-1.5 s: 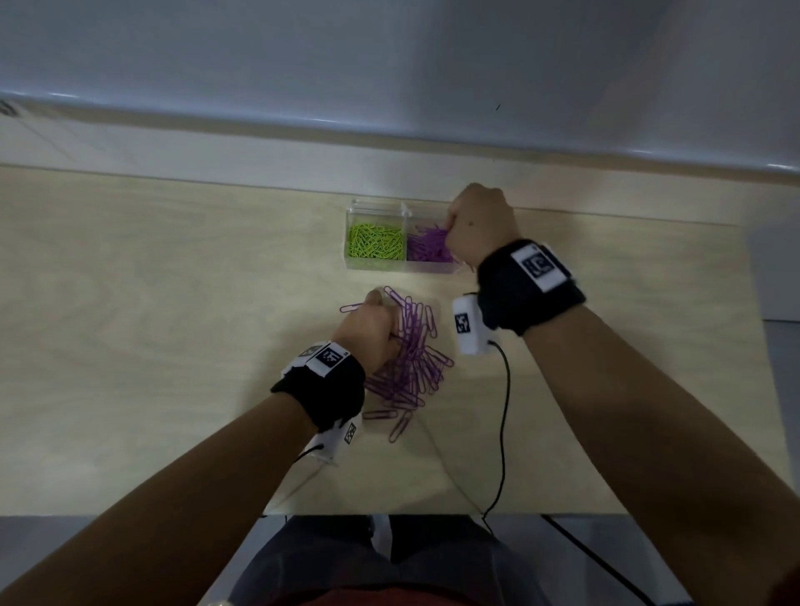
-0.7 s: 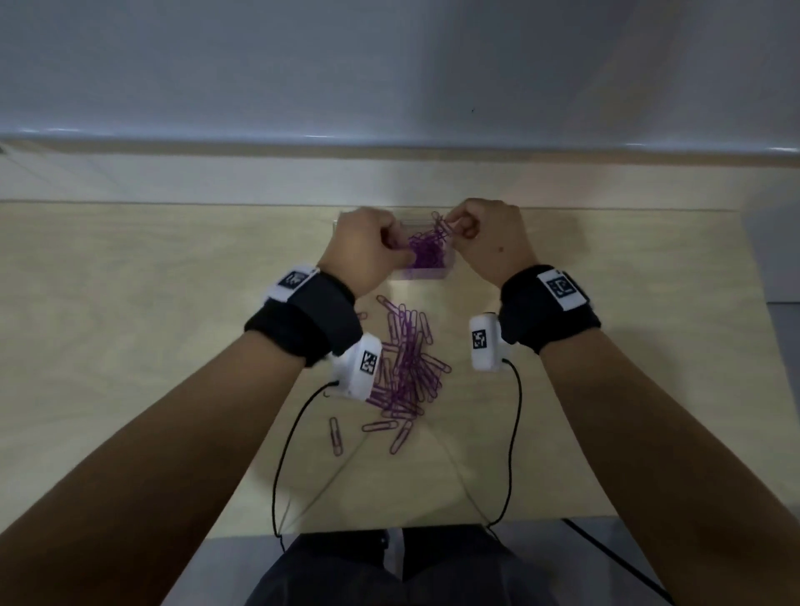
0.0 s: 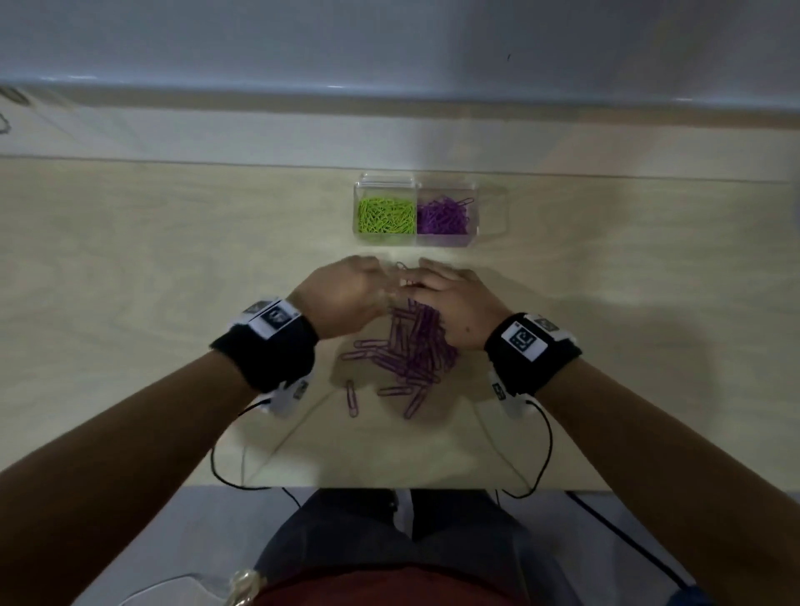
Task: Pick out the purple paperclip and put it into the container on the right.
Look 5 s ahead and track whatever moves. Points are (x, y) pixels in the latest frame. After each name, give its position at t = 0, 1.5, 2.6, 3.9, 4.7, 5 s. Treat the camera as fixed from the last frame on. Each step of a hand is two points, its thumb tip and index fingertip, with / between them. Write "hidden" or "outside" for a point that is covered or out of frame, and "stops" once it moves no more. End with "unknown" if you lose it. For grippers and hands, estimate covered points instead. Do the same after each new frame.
bunch of purple paperclips: (412, 346) (438, 341) (427, 328) (445, 318) (420, 347) (427, 343)
left hand: (389, 314)/(396, 290) (441, 190)/(436, 189) (416, 354)/(418, 306) (457, 192)/(457, 189) (368, 372)/(370, 317) (350, 405)/(358, 317)
right hand: (436, 330)/(402, 292) (458, 214)/(454, 205) (432, 349)/(433, 335) (505, 236)/(480, 229) (444, 373)/(421, 329) (467, 392)/(461, 313)

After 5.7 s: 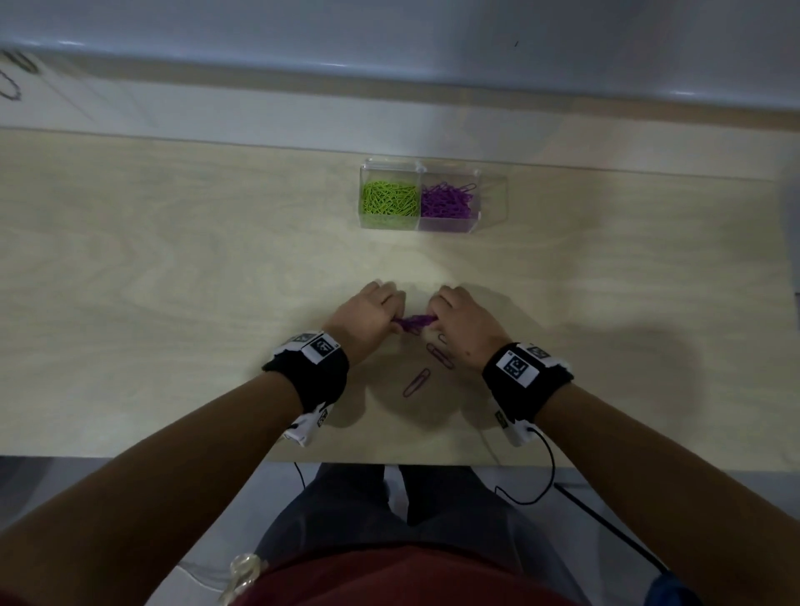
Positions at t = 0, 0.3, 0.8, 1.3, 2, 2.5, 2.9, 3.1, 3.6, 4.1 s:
bunch of purple paperclips: (416, 322) (420, 319) (456, 338) (456, 338) (453, 338) (428, 349) (417, 346) (411, 339) (462, 290) hidden
purple paperclip: hidden hidden hidden hidden hidden hidden (383, 312) (337, 306) (373, 332) (373, 332)
left hand: (405, 332)/(393, 318) (383, 334)/(399, 301) (387, 321)/(396, 293) (452, 188)/(445, 173) (378, 330)/(386, 319) (380, 339)/(377, 331) (368, 308)/(360, 308) (332, 304)/(342, 300) (369, 328)/(354, 298) (370, 338)/(363, 332)
right hand: (432, 326)/(436, 319) (444, 322)/(438, 316) (472, 243)/(471, 246) (495, 273)/(473, 265) (458, 351)/(456, 338) (433, 361)/(440, 352) (435, 362)/(430, 337) (429, 354)/(425, 326) (461, 307)/(456, 290) (430, 314)/(436, 309)

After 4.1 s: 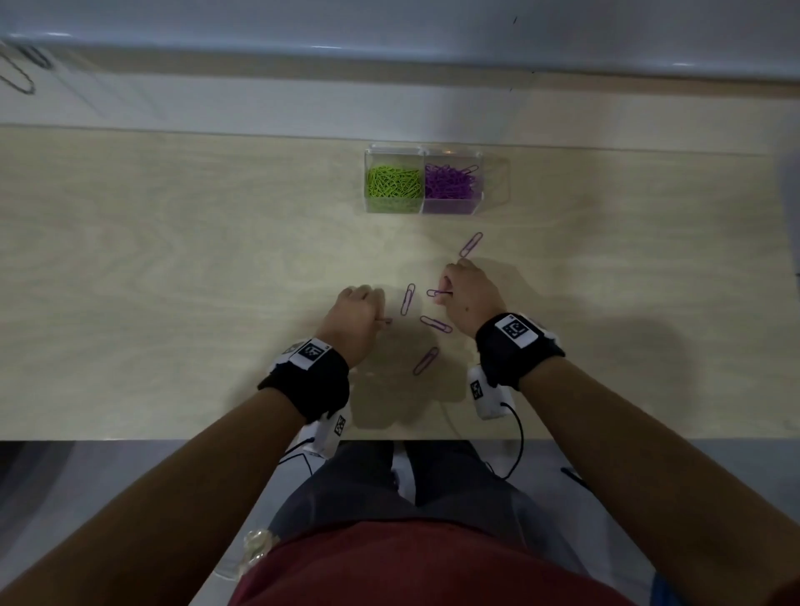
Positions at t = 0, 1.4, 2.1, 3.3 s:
purple paperclip: (426, 361) (424, 360) (457, 238) hidden
left hand: (381, 319)/(375, 314) (429, 284)/(424, 280) (393, 164)/(383, 139) (361, 183)/(390, 169)
right hand: (440, 295)/(445, 290) (439, 357)/(429, 341) (465, 231)/(472, 228) (499, 176)/(485, 157)

